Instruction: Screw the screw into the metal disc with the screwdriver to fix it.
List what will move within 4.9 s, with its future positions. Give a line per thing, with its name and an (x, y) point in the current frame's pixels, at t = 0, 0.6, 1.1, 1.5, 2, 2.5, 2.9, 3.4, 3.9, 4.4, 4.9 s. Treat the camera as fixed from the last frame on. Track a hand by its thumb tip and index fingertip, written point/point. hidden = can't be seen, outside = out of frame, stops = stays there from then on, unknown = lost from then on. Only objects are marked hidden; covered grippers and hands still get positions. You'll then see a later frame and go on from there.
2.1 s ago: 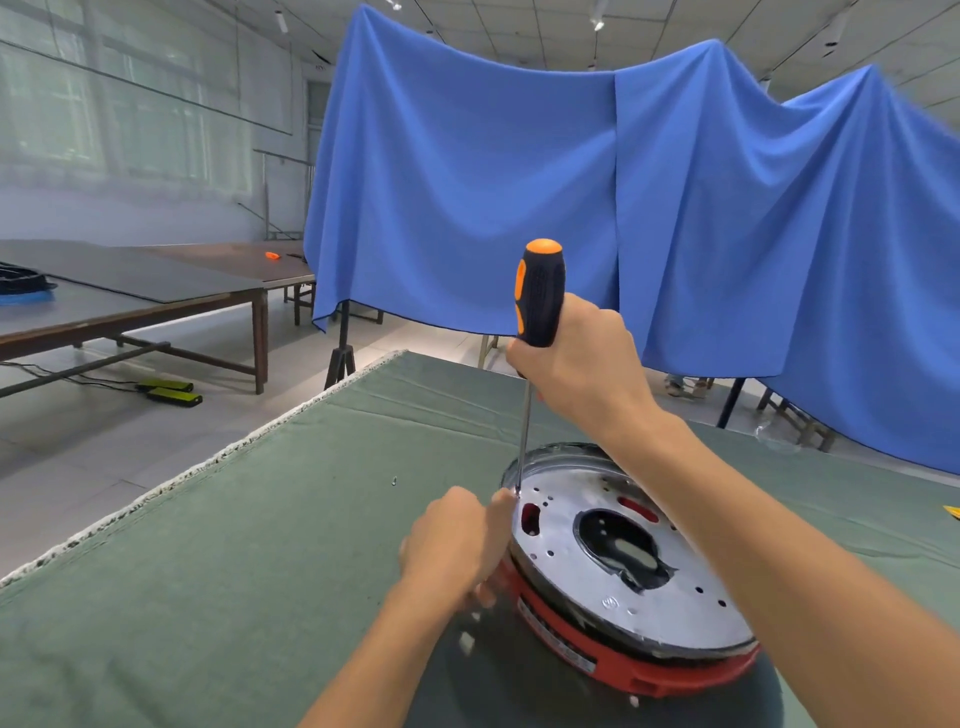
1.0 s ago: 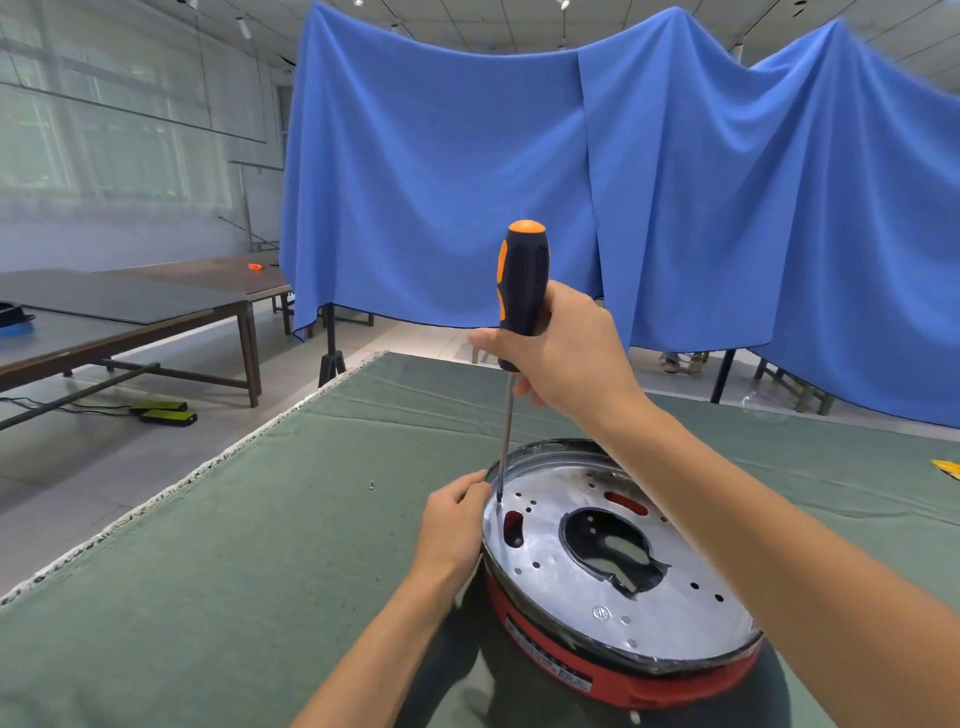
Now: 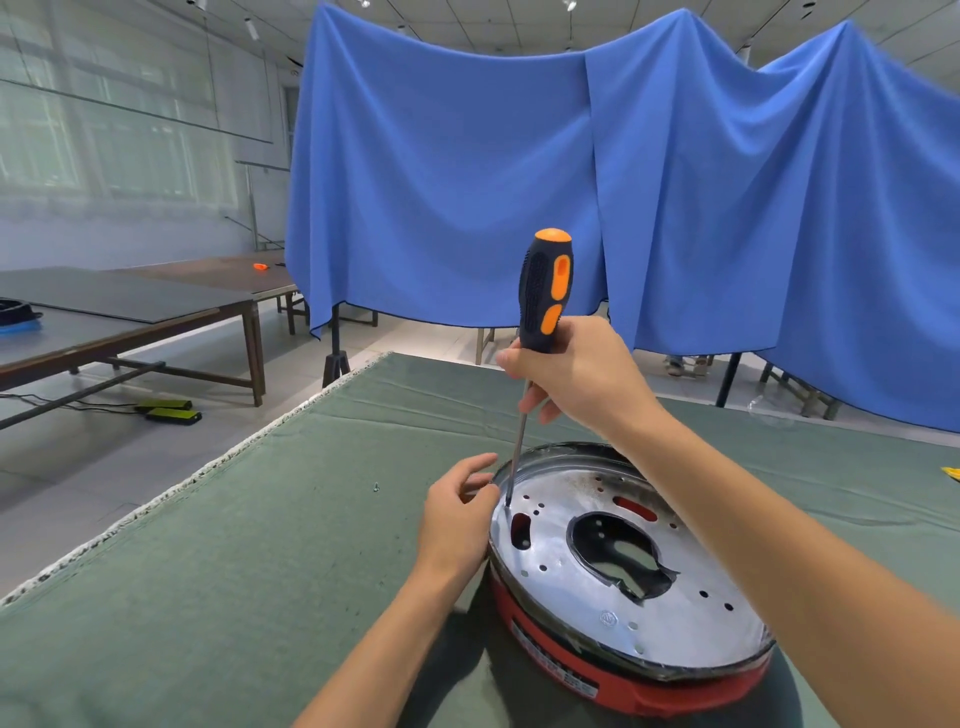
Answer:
black and orange screwdriver: (538, 330) (545, 323) (542, 321) (559, 320) (555, 323) (545, 323) (543, 323) (545, 323) (531, 322) (531, 337) (533, 336)
red base with metal disc: (629, 576) (631, 568) (631, 571) (631, 564) stops
small screw: (507, 506) (509, 504) (510, 502) (519, 508) (527, 509) hidden hidden hidden hidden hidden hidden
left hand: (493, 487)/(503, 458) (521, 455)/(537, 470) (526, 453)/(534, 457) (532, 463)/(534, 465) (536, 460)/(540, 465) (531, 459)/(542, 459) (523, 463)/(537, 447) (523, 467)/(540, 455) (514, 465)/(537, 456) (509, 470)/(534, 457) (507, 478)/(531, 464)
right hand: (502, 351)/(514, 362) (535, 307)/(539, 300) (534, 311)/(546, 290) (519, 313)/(566, 304) (509, 312)/(558, 303) (507, 315)/(548, 311) (497, 305)/(559, 300) (505, 298)/(559, 279) (499, 288)/(537, 241) (485, 283)/(537, 278) (509, 288)/(536, 290)

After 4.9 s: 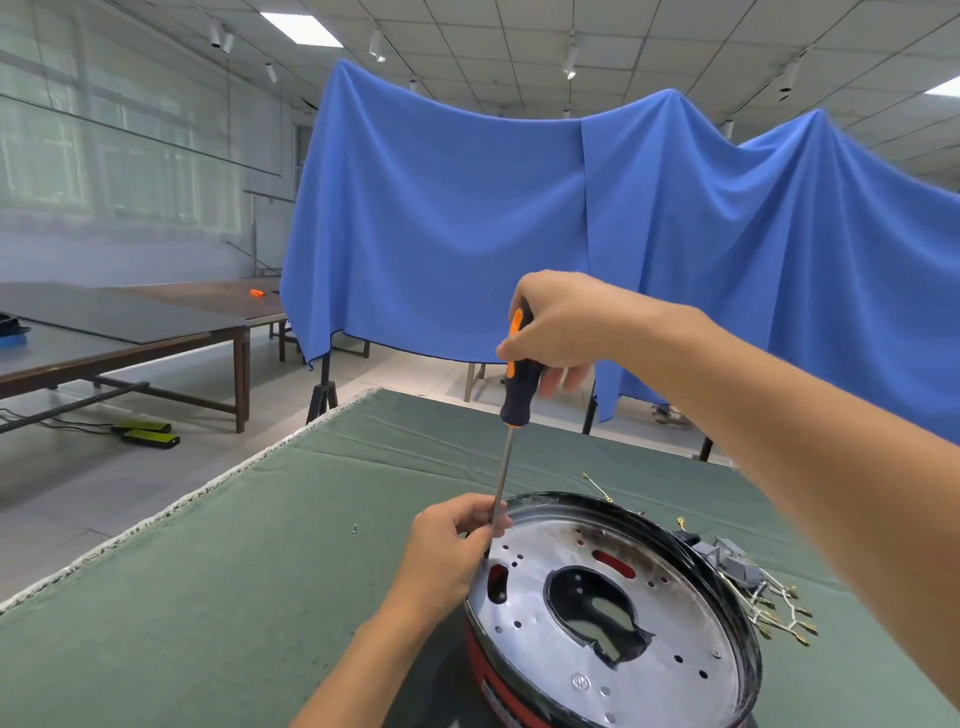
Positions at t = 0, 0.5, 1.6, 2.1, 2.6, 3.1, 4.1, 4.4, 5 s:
black and orange screwdriver: (519, 390) (513, 391) (498, 371) (530, 448) (502, 532) (510, 512) (567, 488) stops
small screw: (354, 528) (354, 528) (354, 528) (354, 528) hidden hidden (381, 522) stops
left hand: (487, 528)/(512, 515) (487, 527)/(511, 512) (495, 506)/(500, 513) (462, 503)/(474, 503) (357, 519)/(344, 508) (366, 508)/(375, 514) (382, 525)/(392, 525) stops
right hand: (498, 343)/(523, 346) (501, 347)/(517, 344) (484, 364)/(504, 369) (523, 461)/(511, 433) (524, 532)/(494, 504) (507, 521)/(491, 495) (579, 469)/(575, 481) stops

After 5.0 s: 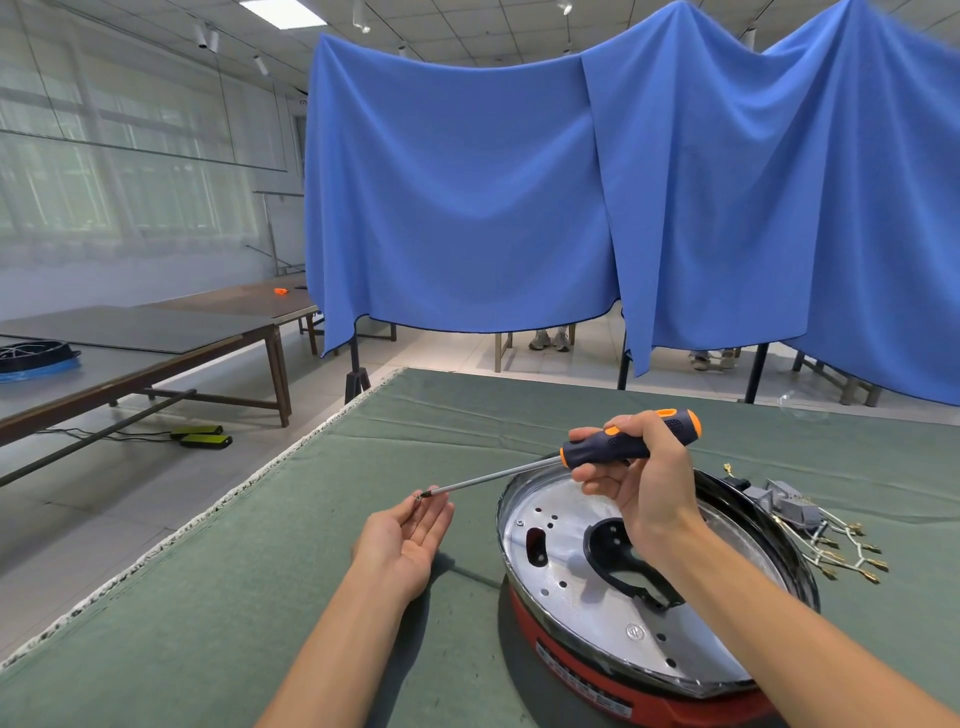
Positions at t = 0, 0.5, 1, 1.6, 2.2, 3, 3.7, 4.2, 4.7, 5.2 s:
black and orange screwdriver: (597, 447) (586, 452) (589, 451) (584, 453) (583, 447) (622, 438) (758, 418) (714, 440) (736, 412) (744, 414)
red base with metal disc: (655, 588) (655, 588) (655, 588) (655, 588) (655, 588) (655, 588) (630, 563) (623, 564) (635, 556) (583, 425)
small screw: (420, 494) (427, 509) (406, 510) (414, 511) (422, 506) (474, 451) (574, 393) (546, 416) (593, 399) (606, 400)
left hand: (424, 503)/(431, 497) (431, 496)/(438, 492) (407, 520)/(414, 498) (416, 513)/(436, 500) (419, 502)/(441, 498) (477, 485)/(484, 506) (477, 507)/(483, 509) (498, 480)/(493, 502) (510, 474)/(508, 484) (488, 471)/(503, 472)
right hand: (609, 424)/(601, 438) (597, 427)/(590, 444) (598, 430)/(591, 445) (593, 436)/(588, 445) (572, 417)/(573, 438) (562, 433)/(566, 434) (707, 396)/(719, 411) (671, 420)/(672, 431) (697, 389)/(701, 405) (711, 396)/(702, 413)

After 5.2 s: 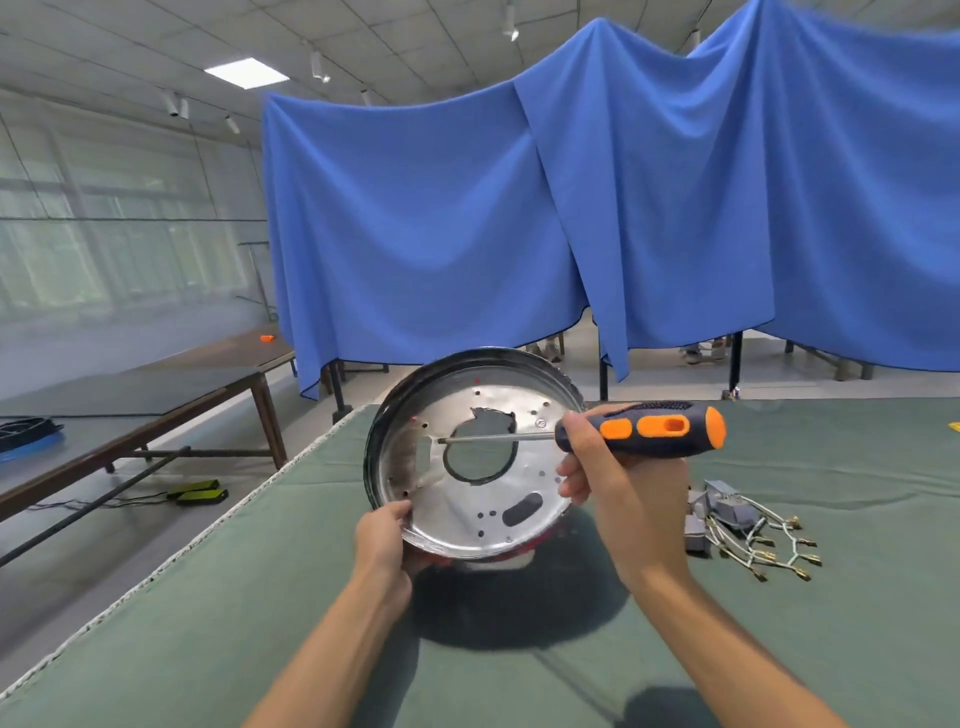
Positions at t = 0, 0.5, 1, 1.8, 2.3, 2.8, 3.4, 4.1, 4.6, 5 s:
black and orange screwdriver: (606, 431) (603, 453) (604, 457) (557, 476) (552, 496) (552, 498) (527, 504) (410, 424) (391, 375) (406, 365)
red base with metal disc: (480, 455) (501, 520) (514, 536) (446, 457) (453, 457) (456, 458) (455, 461) (433, 505) (442, 542) (492, 601)
small screw: (441, 440) (440, 473) (438, 479) (407, 517) (401, 535) (401, 532) (398, 535) (376, 531) (365, 550) (384, 576)
left hand: (415, 508)/(428, 507) (417, 501)/(448, 517) (429, 485)/(437, 540) (389, 499)/(416, 496) (407, 501)/(406, 492) (410, 501)/(406, 493) (412, 501)/(403, 496) (412, 503)/(416, 518) (406, 520)/(416, 545) (414, 530)/(431, 565)
right hand: (573, 417)/(568, 434) (571, 435)/(565, 463) (578, 436)/(568, 467) (526, 463)/(539, 499) (516, 485)/(530, 506) (514, 483)/(529, 504) (491, 496)/(502, 508) (401, 465)/(388, 462) (368, 399)/(387, 413) (378, 380)/(422, 394)

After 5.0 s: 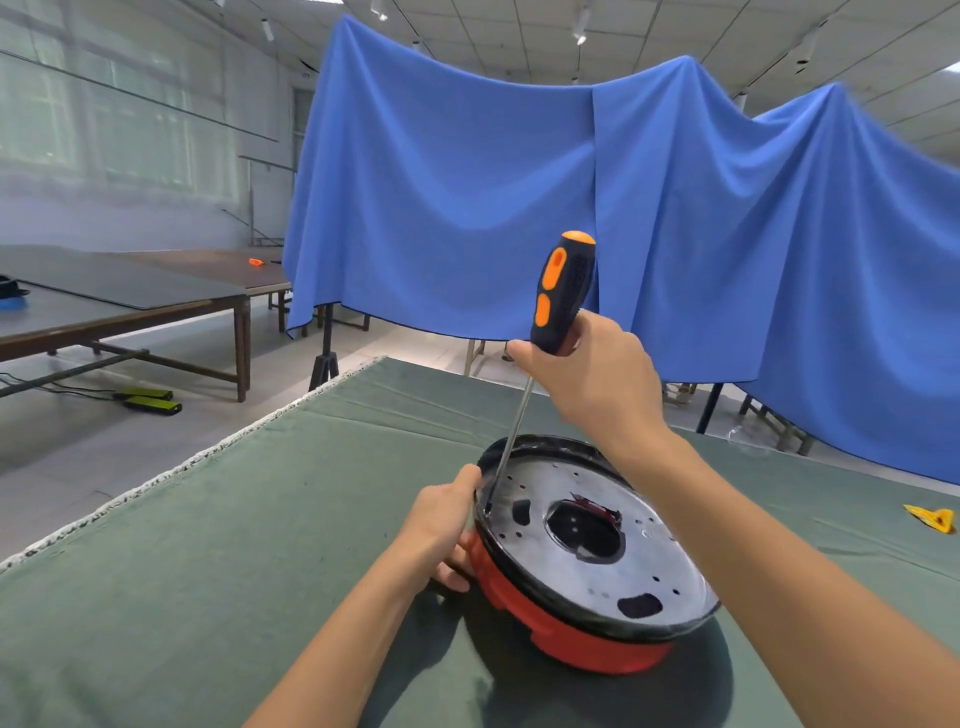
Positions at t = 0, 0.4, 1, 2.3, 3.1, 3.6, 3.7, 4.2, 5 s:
black and orange screwdriver: (549, 330) (534, 338) (526, 336) (543, 346) (544, 345) (532, 341) (525, 341) (543, 345) (532, 338)
red base with metal disc: (593, 551) (597, 571) (597, 572) (599, 571) (603, 570) stops
left hand: (480, 480)/(488, 515) (475, 489)/(452, 528) (505, 465)/(520, 485) (513, 474)/(509, 482) (510, 467)/(516, 473) (502, 466)/(509, 488) (499, 467)/(509, 488) (507, 476)/(515, 476) (503, 472)/(509, 476)
right hand: (517, 337)/(557, 359) (490, 346)/(516, 365) (503, 343)/(507, 351) (497, 340)/(533, 336) (518, 331)/(529, 322) (507, 331)/(523, 315) (510, 337)/(516, 323) (507, 320)/(538, 319) (512, 296)/(522, 253)

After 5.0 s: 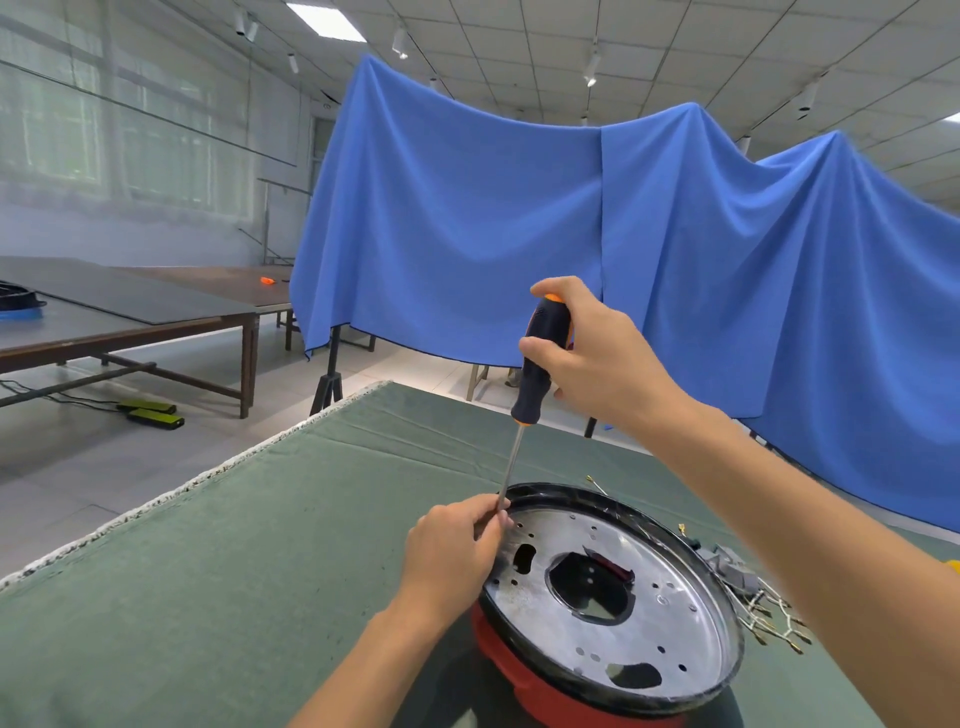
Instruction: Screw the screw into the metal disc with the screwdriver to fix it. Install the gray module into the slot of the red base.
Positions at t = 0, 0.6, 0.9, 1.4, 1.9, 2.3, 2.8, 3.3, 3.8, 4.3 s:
black and orange screwdriver: (537, 375) (545, 383) (539, 382) (536, 378) (535, 374) (627, 401) (675, 529) (759, 513) (753, 514) (672, 584)
red base with metal disc: (603, 606) (604, 599) (605, 598) (604, 602) (604, 608) (606, 616) (606, 621) (604, 581) (542, 471) (522, 535)
left hand: (504, 507)/(510, 511) (496, 491)/(513, 519) (483, 488)/(510, 519) (487, 493)/(509, 519) (502, 497)/(508, 509) (509, 502)/(513, 491) (634, 642)/(595, 636) (646, 627)/(636, 624) (468, 429)/(488, 451) (421, 534)/(434, 532)
right hand: (519, 335)/(530, 293) (514, 330)/(570, 315) (509, 340)/(547, 312) (513, 338)/(552, 315) (501, 369)/(522, 385) (598, 409)/(597, 393) (657, 541)/(640, 511) (730, 541)/(722, 520) (718, 531)/(719, 527) (662, 609)/(650, 606)

